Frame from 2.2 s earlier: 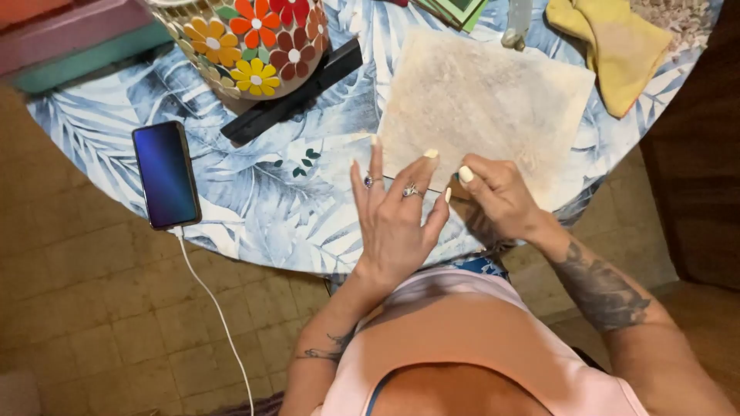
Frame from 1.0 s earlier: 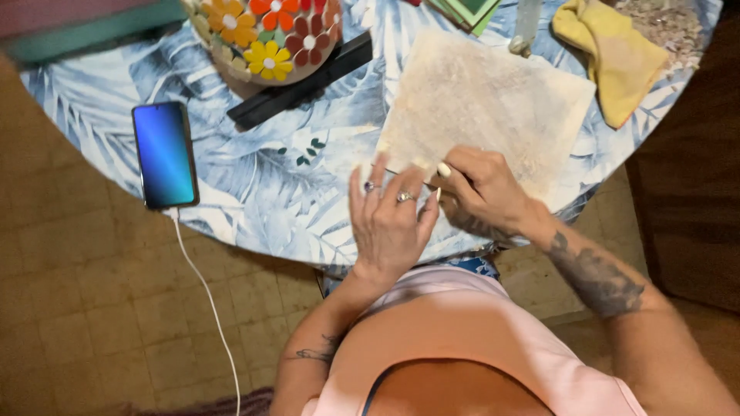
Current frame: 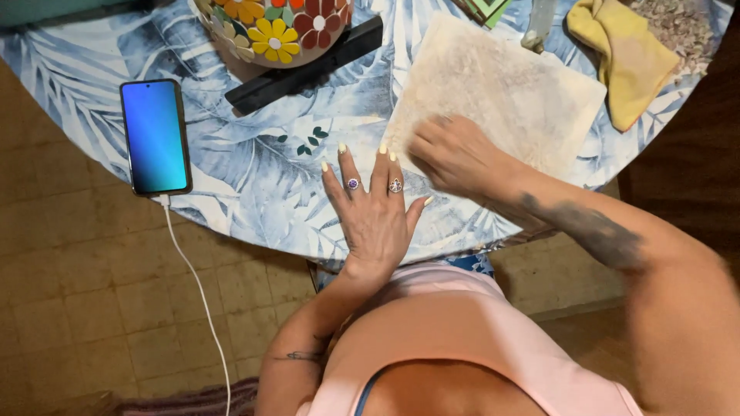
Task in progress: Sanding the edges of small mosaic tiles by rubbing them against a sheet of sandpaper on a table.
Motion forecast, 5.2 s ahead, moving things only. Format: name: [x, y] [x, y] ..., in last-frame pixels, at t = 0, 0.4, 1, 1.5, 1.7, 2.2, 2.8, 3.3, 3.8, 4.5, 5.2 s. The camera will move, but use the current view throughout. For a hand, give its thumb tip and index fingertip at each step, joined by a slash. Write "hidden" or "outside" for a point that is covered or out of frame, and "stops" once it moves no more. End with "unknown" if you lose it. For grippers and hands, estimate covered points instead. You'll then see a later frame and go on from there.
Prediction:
left hand: [425, 199]/[392, 162] [425, 197]/[392, 159] [424, 195]/[393, 158] [423, 194]/[391, 160] [420, 196]/[389, 164] [421, 198]/[394, 166] [444, 192]/[449, 175] [445, 197]/[431, 178] [428, 209]/[404, 166] [424, 204]/[403, 164] [423, 204]/[405, 163]
right hand: [408, 155]/[417, 153] [421, 163]/[431, 165] [427, 171]/[440, 169] [466, 190]/[474, 187] [387, 133]/[397, 135] [514, 159]/[524, 156] [456, 174]/[461, 195] [460, 173]/[465, 184] [403, 141]/[412, 143] [444, 186]/[453, 186] [497, 195]/[496, 192]

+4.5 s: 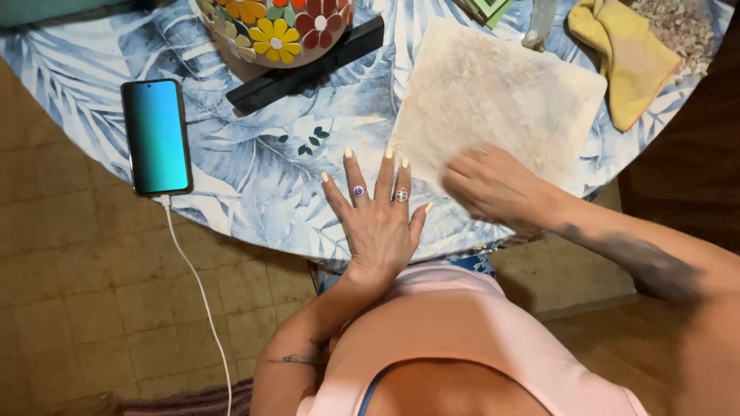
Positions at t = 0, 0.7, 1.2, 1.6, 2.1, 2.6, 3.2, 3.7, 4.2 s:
left hand: [426, 205]/[405, 165] [425, 205]/[407, 164] [426, 205]/[406, 164] [448, 193]/[435, 164] [455, 189]/[460, 171] [439, 219]/[423, 182] [434, 219]/[422, 185] [433, 218]/[422, 185] [463, 192]/[463, 168]
right hand: [446, 187]/[454, 187] [499, 196]/[498, 193] [480, 204]/[477, 203] [477, 170]/[479, 180] [469, 172]/[468, 191] [474, 190]/[483, 188] [493, 193]/[495, 191] [475, 185]/[477, 182] [478, 179]/[477, 189]

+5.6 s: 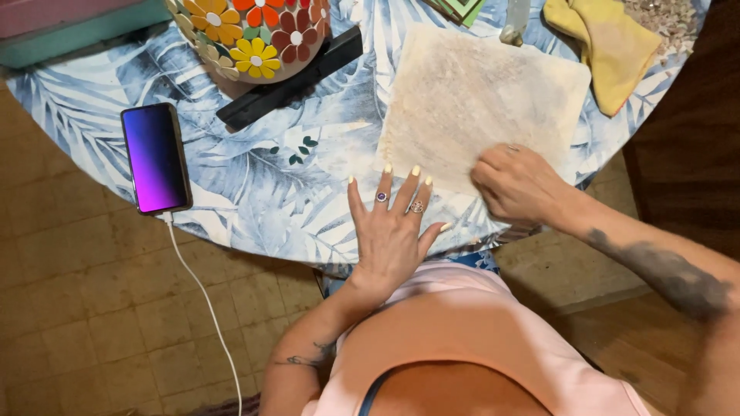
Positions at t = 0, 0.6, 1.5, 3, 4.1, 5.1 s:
worn beige sandpaper sheet: [482, 116] [482, 116] [482, 116] [461, 116] [439, 124] [439, 124]
left hand: [444, 221]/[427, 185] [445, 227]/[426, 183] [445, 230]/[425, 183] [413, 218]/[396, 173] [418, 159]/[434, 150] [401, 147]/[429, 132]
right hand: [474, 183]/[485, 180] [491, 194]/[494, 189] [464, 193]/[470, 191] [533, 135]/[543, 142] [421, 167]/[426, 187] [430, 171]/[436, 182]

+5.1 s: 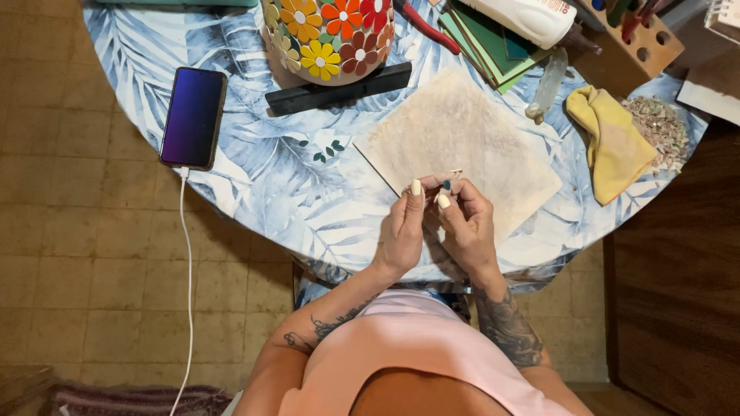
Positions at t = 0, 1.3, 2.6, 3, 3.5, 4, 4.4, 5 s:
left hand: [429, 164]/[451, 163] [441, 201]/[448, 189] [441, 203]/[444, 190] [440, 204]/[445, 192] [397, 217]/[379, 181] [407, 222]/[381, 181] stops
right hand: [441, 198]/[443, 209] [460, 188]/[448, 204] [451, 188]/[441, 209] [449, 191]/[442, 212] [420, 190]/[427, 190] [467, 249]/[472, 249] [433, 219]/[442, 220] [469, 264]/[473, 264]

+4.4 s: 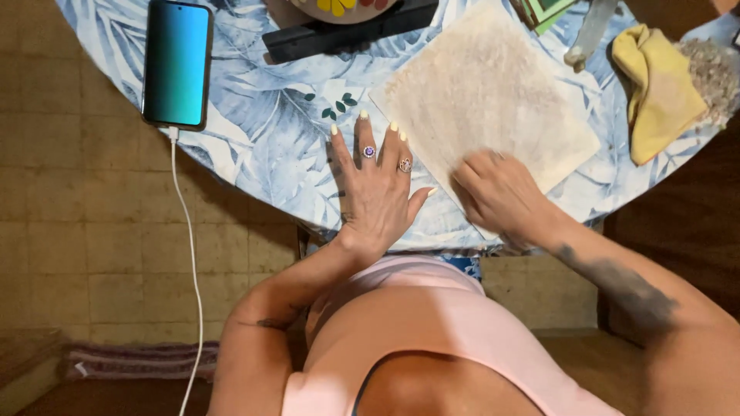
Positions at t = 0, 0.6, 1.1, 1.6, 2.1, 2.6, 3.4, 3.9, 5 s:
worn beige sandpaper sheet: [484, 118] [484, 118] [490, 148] [509, 171] [498, 142] [507, 134] stops
left hand: [429, 189]/[401, 142] [432, 188]/[406, 144] [442, 221]/[408, 160] [496, 138]/[519, 85] [522, 117]/[549, 59] [426, 206]/[401, 120] [427, 201]/[404, 130] [427, 201]/[405, 131] [471, 167]/[481, 150]
right hand: [457, 184]/[467, 185] [494, 232]/[498, 231] [575, 123]/[570, 122] [580, 226]/[571, 244] [539, 207]/[542, 230] [423, 120]/[433, 114] [433, 144]/[443, 145] [428, 141]/[438, 142] [483, 152]/[479, 176]

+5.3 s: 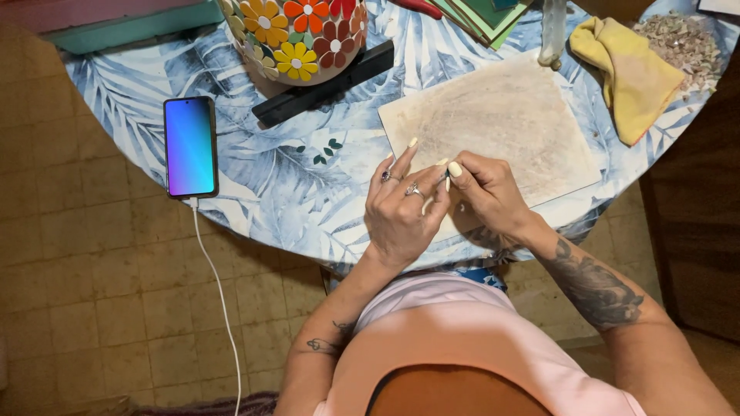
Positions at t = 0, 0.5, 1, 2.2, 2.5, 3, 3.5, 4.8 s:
left hand: [444, 182]/[445, 169] [439, 183]/[445, 167] [440, 186]/[445, 171] [431, 225]/[399, 167] [429, 224]/[397, 167] [431, 224]/[399, 167] [442, 208]/[416, 167] [430, 241]/[436, 216]
right hand: [450, 165]/[455, 190] [450, 167]/[456, 188] [453, 169]/[455, 193] [432, 192]/[443, 189] [419, 181]/[432, 181] [411, 170]/[423, 169] [481, 175]/[486, 184] [401, 127]/[408, 123]

